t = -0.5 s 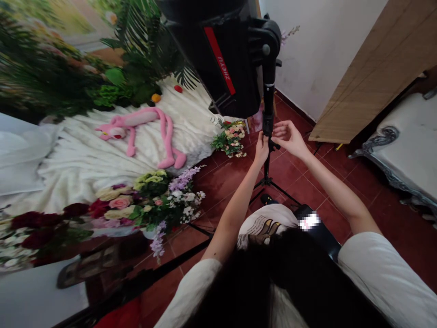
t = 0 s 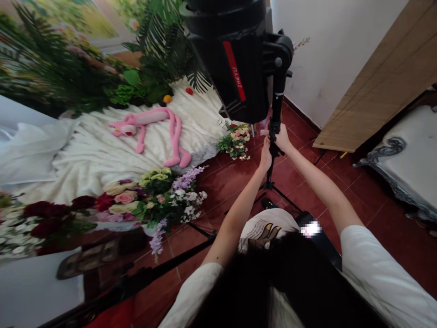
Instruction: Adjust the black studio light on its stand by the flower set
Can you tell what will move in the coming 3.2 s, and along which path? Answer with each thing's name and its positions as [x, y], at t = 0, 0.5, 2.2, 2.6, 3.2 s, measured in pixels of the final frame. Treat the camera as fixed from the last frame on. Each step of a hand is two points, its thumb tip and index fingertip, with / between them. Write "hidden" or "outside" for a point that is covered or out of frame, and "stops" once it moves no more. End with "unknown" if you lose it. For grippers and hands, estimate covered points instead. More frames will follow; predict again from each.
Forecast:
black studio light on a stand: [234, 64] [234, 14] [227, 1] stops
left hand: [268, 137]/[274, 136] [276, 135]/[276, 135] [277, 129]/[279, 135] stops
right hand: [261, 124]/[266, 125] [257, 105]/[257, 112] [282, 145]/[285, 158] unknown

